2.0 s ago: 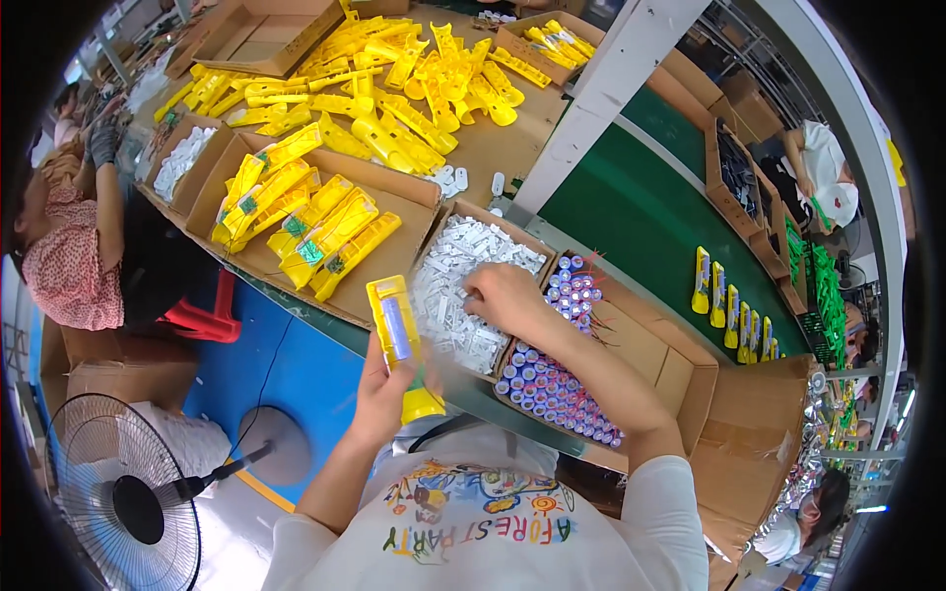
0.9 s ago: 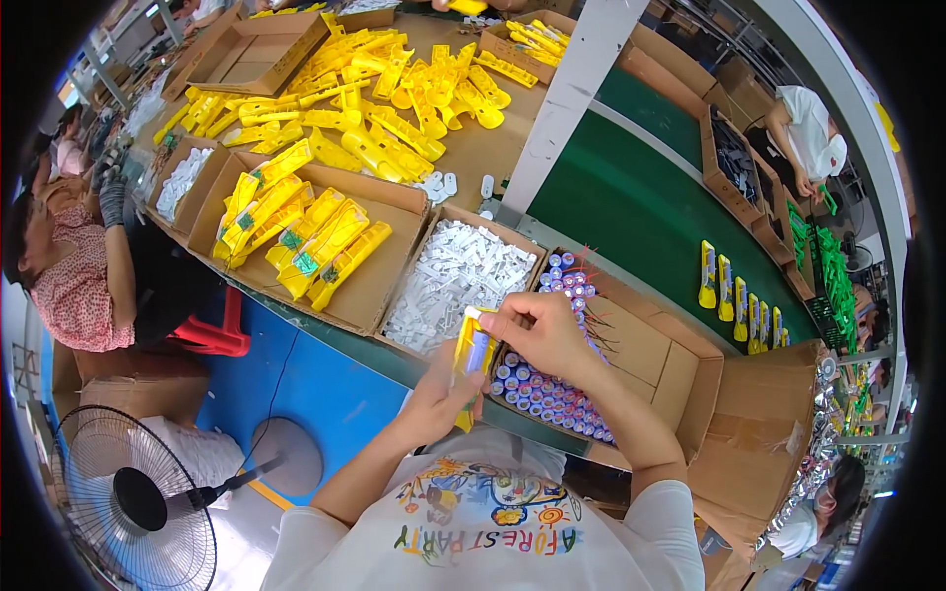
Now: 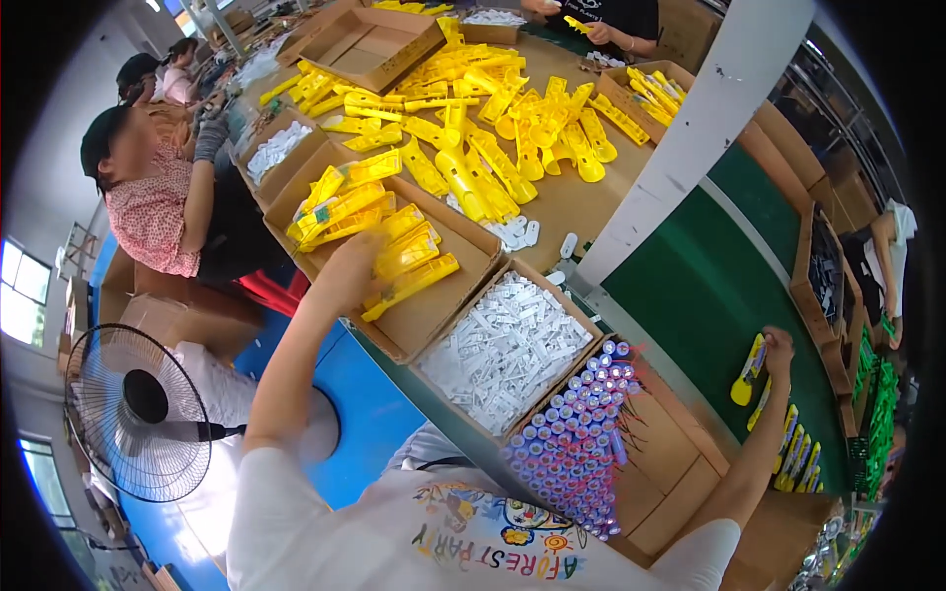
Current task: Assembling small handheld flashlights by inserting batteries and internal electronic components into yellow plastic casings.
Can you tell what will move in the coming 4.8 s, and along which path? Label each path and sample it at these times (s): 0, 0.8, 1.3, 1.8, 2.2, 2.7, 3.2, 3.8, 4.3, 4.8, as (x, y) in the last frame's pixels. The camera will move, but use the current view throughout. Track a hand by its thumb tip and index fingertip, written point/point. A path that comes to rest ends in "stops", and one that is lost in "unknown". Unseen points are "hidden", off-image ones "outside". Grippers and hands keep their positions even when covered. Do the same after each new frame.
yellow flashlight casing: (749, 369) (756, 410) stops
yellow flashlight casing: (411, 287) (514, 380) (521, 396) (528, 416) (542, 436) (443, 381) (471, 415) (713, 335) (743, 391) (743, 391)
yellow flashlight casing: hidden (408, 286) (408, 286) (408, 286) (408, 286) (408, 286) (408, 286) (408, 286) (411, 281) (532, 394)
purple battery: (755, 361) (755, 385) (755, 385) (755, 385) (755, 385) (755, 385) (755, 385) hidden hidden hidden
purple battery: hidden hidden hidden (612, 427) (547, 454) (439, 369) (479, 399) (730, 325) (738, 351) (748, 388)
left hand: (375, 272)/(375, 234) (501, 379)/(538, 370) (521, 451)/(536, 391) (517, 448)/(540, 413) (525, 463)/(549, 424) (447, 398)/(450, 352) (475, 417)/(487, 393) (417, 313)/(424, 309) (396, 292)/(396, 261) (525, 437)/(543, 388)
right hand: (768, 333)/(769, 325) (526, 444)/(522, 432) (549, 433)/(556, 428) (619, 433)/(627, 423) (544, 457)/(557, 452) (521, 344)/(523, 338) (512, 371)/(516, 359) (750, 309)/(745, 297) (693, 354)/(694, 337) (535, 442)/(541, 433)

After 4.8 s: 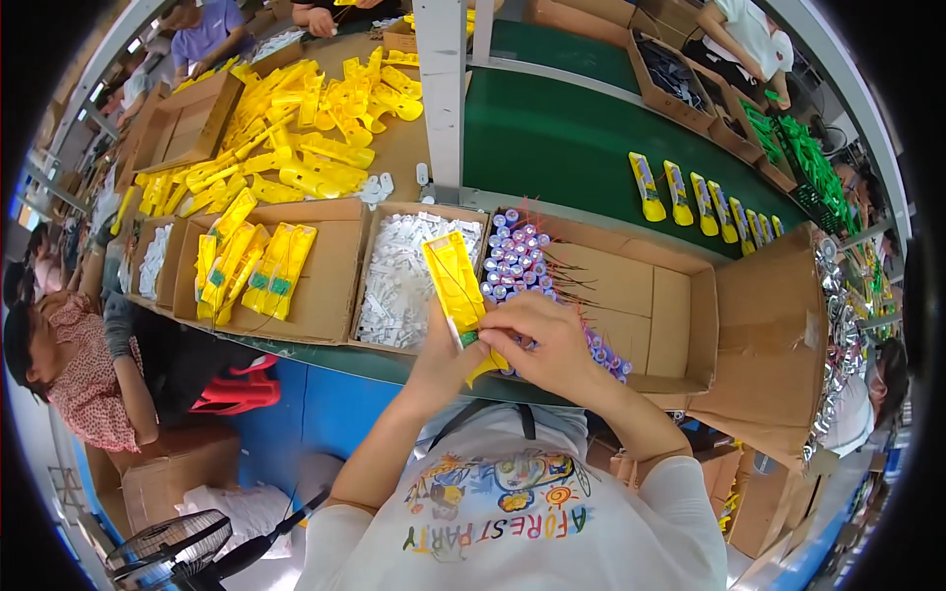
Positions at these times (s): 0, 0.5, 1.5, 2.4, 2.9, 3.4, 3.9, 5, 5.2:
yellow flashlight casing: (463, 300) (426, 302) (500, 348) (384, 343) (423, 349) (422, 338) (621, 146) (640, 188) (640, 188)
yellow flashlight casing: (291, 270) (291, 270) (291, 270) (291, 270) (291, 270) (291, 270) (291, 270) (456, 320) (463, 323)
purple battery: hidden hidden (562, 311) (371, 325) (419, 330) (424, 325) (628, 131) (638, 179) (638, 179)
left hand: (484, 341)/(470, 291) (467, 342)/(438, 288) (504, 367)/(508, 332) (390, 352)/(388, 319) (430, 357)/(429, 325) (437, 346)/(435, 323) (290, 281)/(276, 261) (461, 334)/(456, 291) (484, 351)/(481, 310)
right hand: (491, 336)/(488, 323) (494, 332)/(498, 323) (576, 320)/(560, 303) (425, 286)/(424, 280) (429, 290)/(427, 280) (436, 291)/(439, 277) (643, 123)/(634, 114) (507, 338)/(507, 327) (598, 318)/(593, 305)

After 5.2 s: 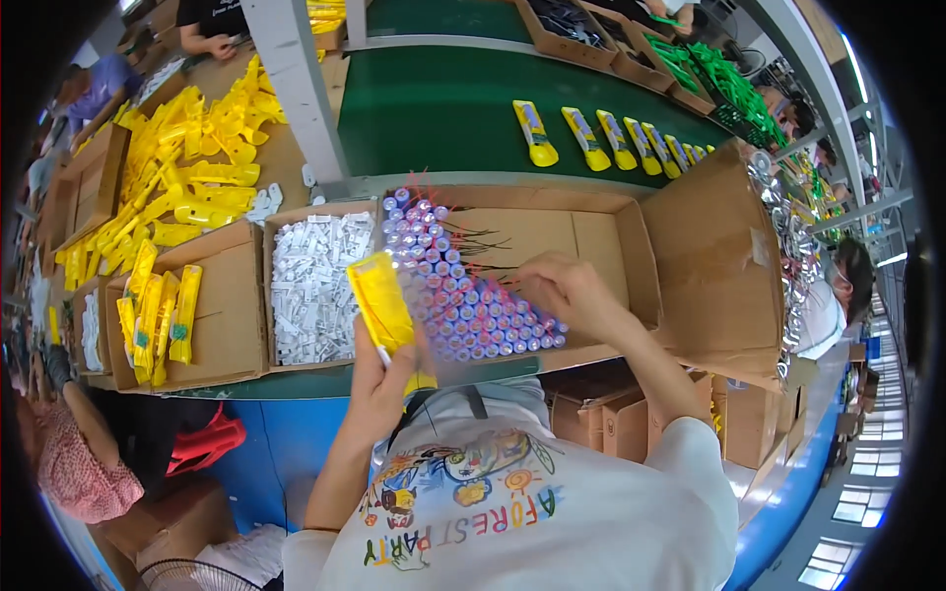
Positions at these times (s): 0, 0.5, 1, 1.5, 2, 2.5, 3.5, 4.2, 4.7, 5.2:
yellow flashlight casing: (389, 319) (437, 341) (454, 355) (443, 357) (311, 373) (355, 368) (515, 107) (541, 137) stops
yellow flashlight casing: (185, 313) (185, 313) (185, 313) (185, 313) (185, 313) (185, 313) (185, 313) (269, 289) (376, 331) (361, 331)
purple battery: hidden hidden (557, 330) (445, 330) (304, 354) (360, 340) (522, 91) (541, 125) stops
left hand: (409, 348)/(395, 306) (434, 365)/(436, 324) (461, 375)/(471, 336) (451, 376)/(439, 319) (327, 378)/(305, 341) (352, 361)/(355, 330) (221, 319)/(207, 302) (280, 311)/(248, 291) (376, 326)/(396, 302) (373, 338)/(371, 299)
right hand: (523, 285)/(515, 274) (457, 367)/(468, 364) (568, 338)/(554, 322) (478, 376)/(446, 355) (355, 291)/(350, 284) (349, 297)/(334, 286) (523, 75)/(520, 74) (413, 293)/(389, 262) (431, 361)/(407, 361) (416, 342)/(407, 336)

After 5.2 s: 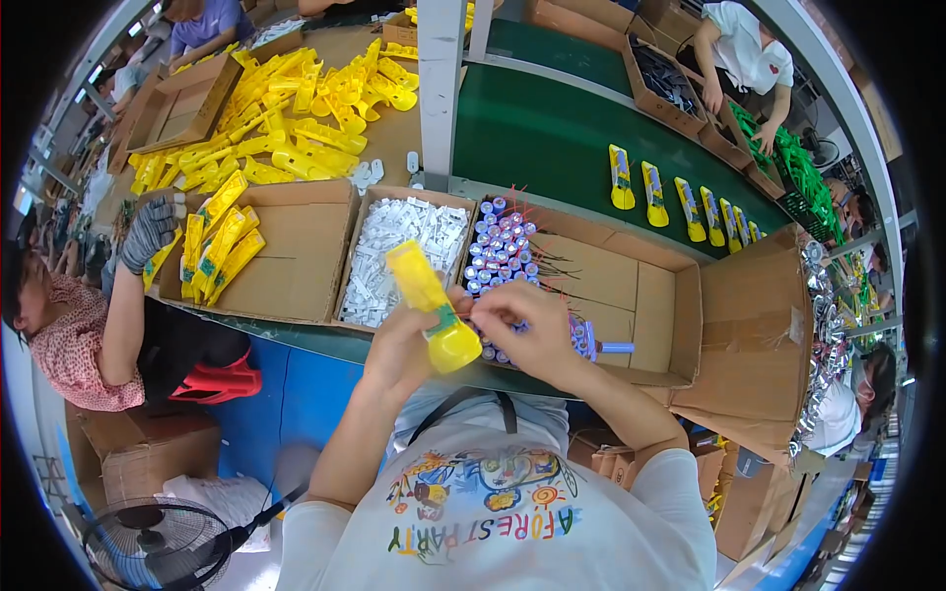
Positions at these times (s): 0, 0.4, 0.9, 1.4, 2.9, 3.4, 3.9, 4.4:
yellow flashlight casing: (430, 306) (455, 310) (487, 329) (508, 349) (376, 340) (419, 342) (443, 335) (512, 340)
purple battery: hidden hidden hidden hidden (366, 320) (412, 319) (445, 326) (516, 330)
small white plastic piece: hidden hidden hidden hidden hidden (426, 279) (438, 286) (511, 272)
left hand: (438, 317)/(443, 282) (469, 338)/(454, 289) (490, 357)/(492, 316) (512, 362)/(513, 334) (391, 341)/(389, 315) (420, 339)/(419, 316) (450, 344)/(441, 315) (511, 346)/(514, 303)
right hand: (476, 331)/(471, 323) (474, 329)/(482, 318) (580, 322)/(579, 316) (534, 371)/(545, 372) (422, 306)/(431, 301) (432, 285)/(433, 279) (446, 293)/(453, 268) (490, 281)/(500, 276)

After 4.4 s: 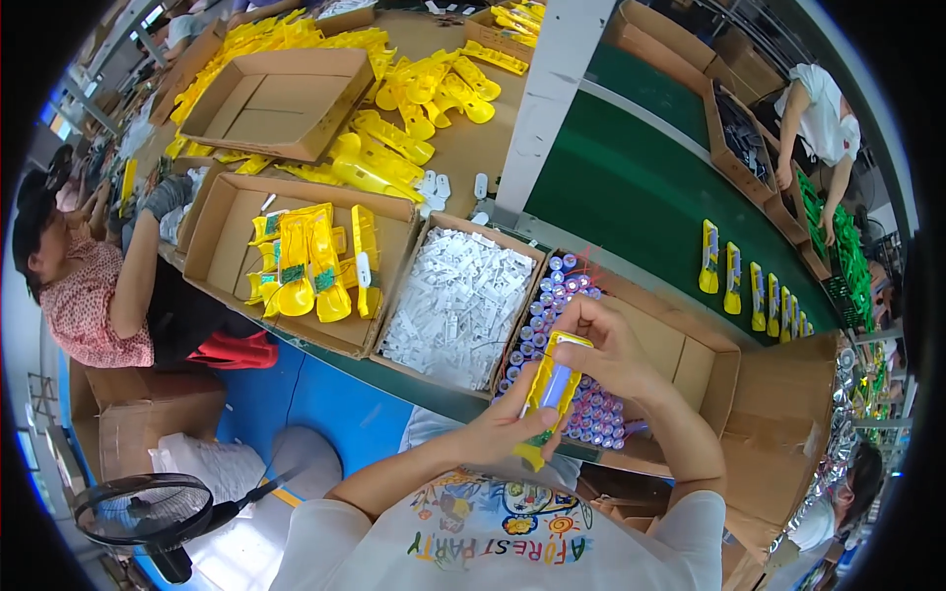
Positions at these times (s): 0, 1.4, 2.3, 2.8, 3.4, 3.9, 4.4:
yellow flashlight casing: (550, 396) (715, 262) stops
yellow flashlight casing: (365, 262) (464, 292) (519, 356) (543, 383) (558, 398) (470, 353) (452, 363)
purple battery: (556, 386) (708, 247) stops
purple battery: hidden hidden hidden hidden (581, 349) (467, 330) (452, 339)
left hand: (554, 415)/(564, 366) (475, 302)/(479, 286) (527, 383)/(533, 347) (548, 416)/(565, 379) (563, 423)/(579, 386) (477, 389)/(481, 345) (438, 390)/(447, 343)
right hand: (549, 350)/(559, 343) (570, 386)/(565, 370) (625, 406)/(625, 395) (649, 373)/(646, 363) (616, 402)/(611, 380) (517, 362)/(494, 328) (493, 339)/(486, 322)

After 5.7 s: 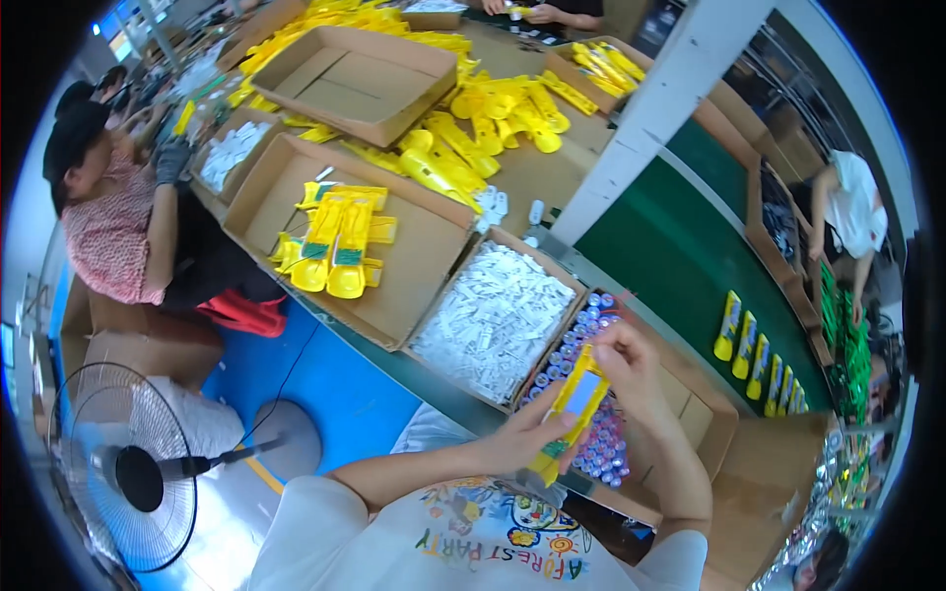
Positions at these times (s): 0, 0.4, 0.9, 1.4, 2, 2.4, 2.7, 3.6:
yellow flashlight casing: (571, 414) (549, 401) (723, 312) stops
yellow flashlight casing: (318, 244) (318, 244) (322, 221) (559, 347) (552, 378) (548, 394) (552, 417) (433, 362)
purple battery: (582, 393) (556, 385) (726, 303) stops
purple battery: hidden hidden hidden hidden hidden hidden (612, 383) (427, 334)
left hand: (572, 412)/(582, 394) (568, 407)/(577, 385) (301, 252)/(288, 220) (559, 359)/(571, 340) (545, 401)/(551, 355) (530, 413)/(554, 373) (544, 430)/(564, 392) (427, 352)/(439, 333)
right hand: (588, 349)/(589, 349) (593, 342)/(583, 335) (722, 271)/(719, 265) (583, 412)/(573, 407) (565, 420)/(571, 417) (608, 398)/(605, 375) (606, 398)/(617, 379) (495, 335)/(487, 327)

